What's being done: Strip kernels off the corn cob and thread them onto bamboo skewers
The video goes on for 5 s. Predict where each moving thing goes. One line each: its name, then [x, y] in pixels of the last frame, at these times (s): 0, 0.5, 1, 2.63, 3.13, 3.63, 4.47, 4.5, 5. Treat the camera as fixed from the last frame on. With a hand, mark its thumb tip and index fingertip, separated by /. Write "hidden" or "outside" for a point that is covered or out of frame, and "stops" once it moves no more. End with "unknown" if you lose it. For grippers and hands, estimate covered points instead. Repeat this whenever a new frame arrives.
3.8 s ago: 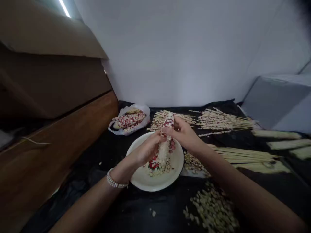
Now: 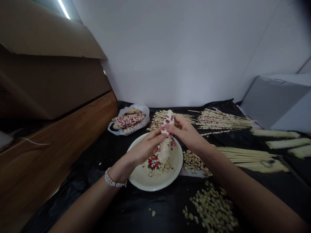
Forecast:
left hand: [167, 135]/[171, 131] [162, 144]/[169, 134] [168, 139]/[172, 132] unknown
right hand: [164, 125]/[166, 122] [160, 132]/[164, 128] [163, 125]/[167, 124] [163, 127]/[166, 127] [160, 130]/[167, 129] stops

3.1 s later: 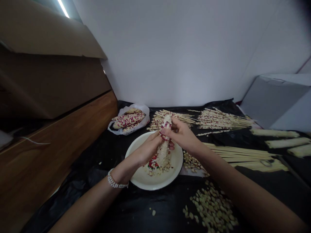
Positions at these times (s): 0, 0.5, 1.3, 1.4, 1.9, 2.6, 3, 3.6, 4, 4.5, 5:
left hand: [166, 142]/[173, 138] [170, 137]/[175, 137] [165, 142]/[172, 137] [166, 141]/[172, 137] [164, 144]/[169, 141] [167, 141]/[171, 137] [169, 137]/[172, 132] [165, 140]/[170, 132] [167, 133]/[171, 129] [165, 138]/[167, 132] [164, 132]/[166, 128]
right hand: [161, 129]/[167, 129] [162, 127]/[168, 128] [163, 127]/[168, 128] [163, 127]/[168, 128] [162, 129]/[167, 128] [162, 129]/[167, 128] [167, 122]/[166, 119] [165, 126]/[166, 123] [165, 125]/[167, 123] [163, 127]/[166, 124] [168, 124]/[166, 122]

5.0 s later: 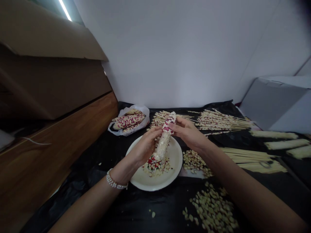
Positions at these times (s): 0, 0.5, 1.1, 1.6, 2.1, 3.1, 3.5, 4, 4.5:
left hand: [164, 133]/[166, 129] [163, 136]/[164, 130] [167, 136]/[164, 128] [164, 137]/[163, 130] [161, 140]/[163, 129] [165, 133]/[163, 129] [159, 133]/[161, 130] [168, 133]/[164, 127] [167, 136]/[165, 129]

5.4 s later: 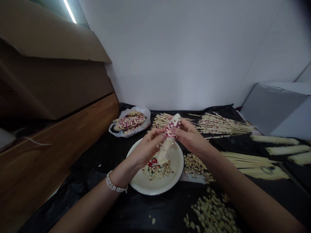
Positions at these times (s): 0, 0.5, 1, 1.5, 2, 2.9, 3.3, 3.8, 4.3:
partly shelled red and white corn cob: [169, 138] [167, 142] [168, 139] [166, 143] [168, 141] [167, 141] [166, 141] [163, 143] [165, 140]
left hand: [166, 135]/[166, 132] [163, 146]/[165, 134] [168, 137]/[167, 133] [164, 143]/[165, 138] [168, 136]/[169, 134] [168, 138]/[172, 134] [169, 139]/[173, 132] [163, 142]/[169, 140] [163, 133]/[169, 134]
right hand: [172, 129]/[169, 119] [168, 132]/[166, 122] [171, 129]/[168, 120] [165, 134]/[165, 126] [169, 131]/[168, 124] [168, 131]/[167, 126] [167, 131]/[168, 128] [163, 136]/[164, 130] [170, 130]/[168, 122]

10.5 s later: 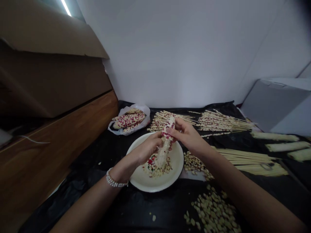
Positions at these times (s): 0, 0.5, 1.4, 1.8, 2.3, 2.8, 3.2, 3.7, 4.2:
partly shelled red and white corn cob: [166, 141] [167, 141] [165, 140] [163, 140] [163, 141] [162, 140] [163, 140] [160, 143] [163, 140]
right hand: [166, 129]/[169, 128] [167, 127]/[172, 128] [168, 128]/[171, 128] [167, 128]/[164, 127] [162, 134]/[164, 132] [165, 130]/[165, 130] [166, 130]/[166, 131] [159, 139]/[162, 134] [166, 130]/[169, 131]

